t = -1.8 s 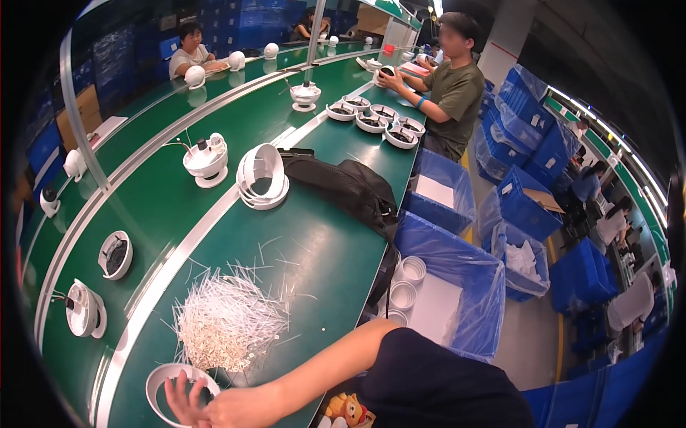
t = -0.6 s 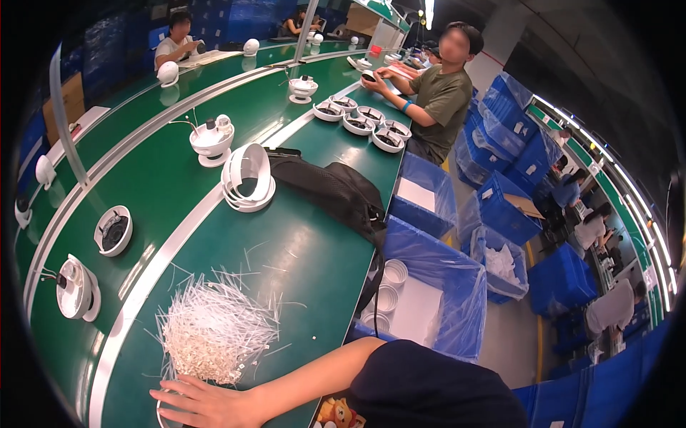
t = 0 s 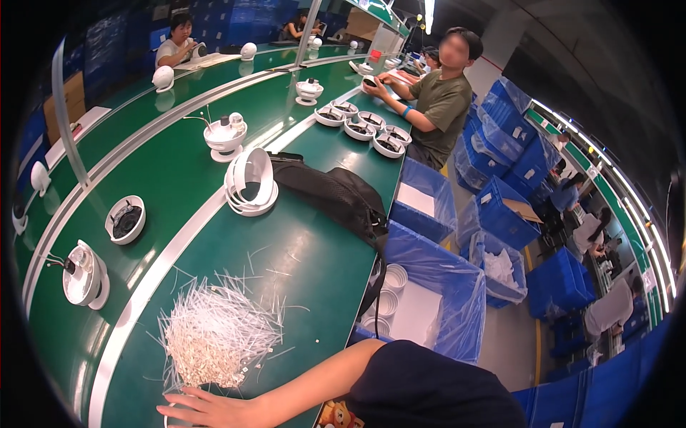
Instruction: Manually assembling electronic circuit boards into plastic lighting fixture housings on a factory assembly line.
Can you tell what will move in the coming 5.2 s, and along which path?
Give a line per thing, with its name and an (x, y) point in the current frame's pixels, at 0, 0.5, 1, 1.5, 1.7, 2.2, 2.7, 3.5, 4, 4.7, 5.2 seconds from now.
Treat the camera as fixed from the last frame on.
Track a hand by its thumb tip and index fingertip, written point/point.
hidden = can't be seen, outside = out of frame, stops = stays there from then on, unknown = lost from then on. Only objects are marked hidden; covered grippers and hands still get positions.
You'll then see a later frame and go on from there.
white plastic housing ring: (188, 418) (187, 423) (187, 422) (186, 420) (187, 420) (187, 420) hidden hidden outside (219, 420) (219, 422)
left hand: outside outside outside outside outside outside outside (171, 411)/(191, 408) (173, 419)/(194, 426) (193, 419)/(195, 419) (182, 417)/(190, 412)
right hand: outside/(174, 421) outside outside/(176, 423) outside/(177, 422) outside/(177, 424) outside/(176, 424) outside outside (223, 425)/outside (197, 388)/(198, 424) (208, 383)/(205, 417)

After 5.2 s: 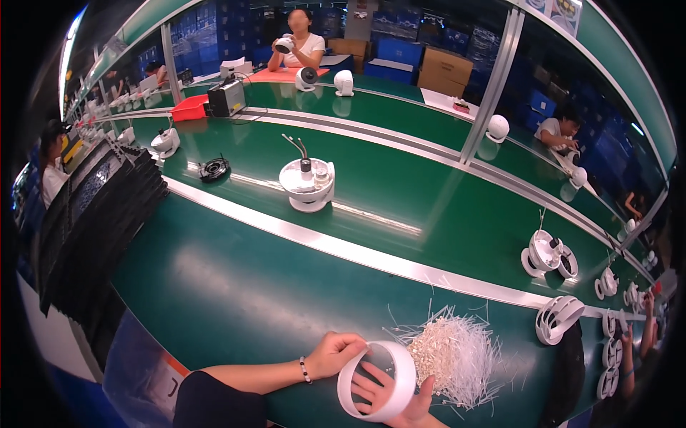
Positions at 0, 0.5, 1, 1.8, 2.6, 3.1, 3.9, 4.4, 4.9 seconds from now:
white plastic housing ring: (376, 382) (377, 386) (369, 385) (359, 386) (380, 381) (384, 383) (363, 394) (373, 375) (366, 377)
left hand: (362, 345)/(368, 350) (361, 348)/(365, 353) (350, 347)/(353, 352) (351, 347)/(353, 352) (362, 350)/(370, 345) (370, 352)/(375, 346) (350, 344)/(360, 341) (358, 348)/(360, 346) (339, 329)/(352, 316)
right hand: (439, 377)/(365, 364) (432, 402)/(366, 361) (416, 407)/(362, 364) (391, 408)/(355, 360) (417, 397)/(372, 358) (413, 404)/(379, 351) (370, 427)/(375, 357) (409, 406)/(376, 344) (387, 410)/(374, 342)

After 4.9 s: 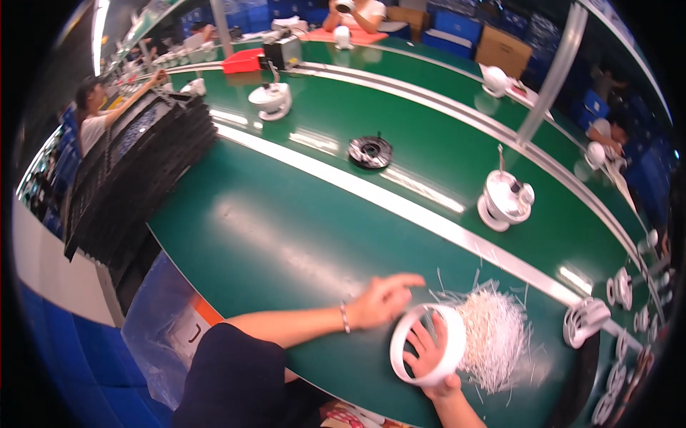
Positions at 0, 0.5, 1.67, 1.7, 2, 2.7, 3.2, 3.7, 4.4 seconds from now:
white plastic housing ring: (428, 345) (439, 343) (479, 322) (477, 323) (467, 323) (467, 325) (470, 321) (496, 244) (513, 228)
black disc with circuit board: (370, 152) (383, 159) (476, 318) (470, 317) (466, 317) (469, 321) (474, 318) (491, 242) (513, 227)
left hand: (408, 296)/(420, 285) (373, 151)/(374, 119) (429, 287)/(459, 292) (428, 269)/(457, 290) (427, 282)/(452, 292) (422, 263)/(464, 298) (438, 293)/(464, 302) (433, 196)/(447, 204) (477, 247)/(489, 234)
right hand: (444, 378)/(436, 313) (430, 370)/(432, 313) (425, 347)/(499, 304) (418, 350)/(497, 304) (415, 355)/(492, 303) (410, 356)/(488, 303) (410, 356)/(490, 302) (414, 347)/(478, 319) (385, 356)/(402, 330)

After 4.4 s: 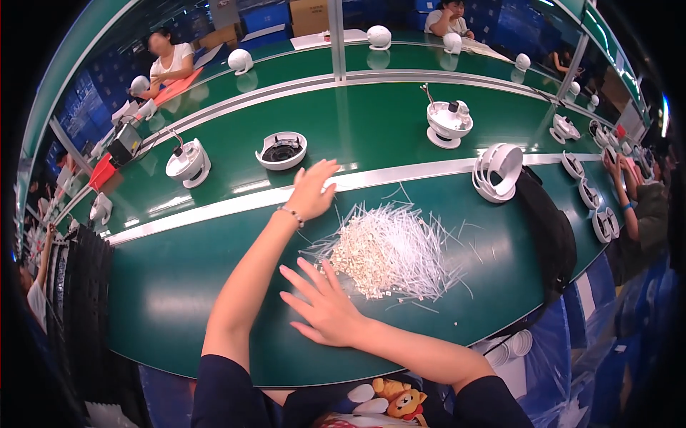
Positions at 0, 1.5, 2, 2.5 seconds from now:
left hand: (333, 187)/(337, 169) (245, 265)/(259, 273) (278, 288)/(272, 262) (292, 276)/(286, 263)
right hand: (298, 324)/(288, 295) (373, 245)/(351, 247) (362, 244)/(356, 232) (354, 254)/(354, 239)

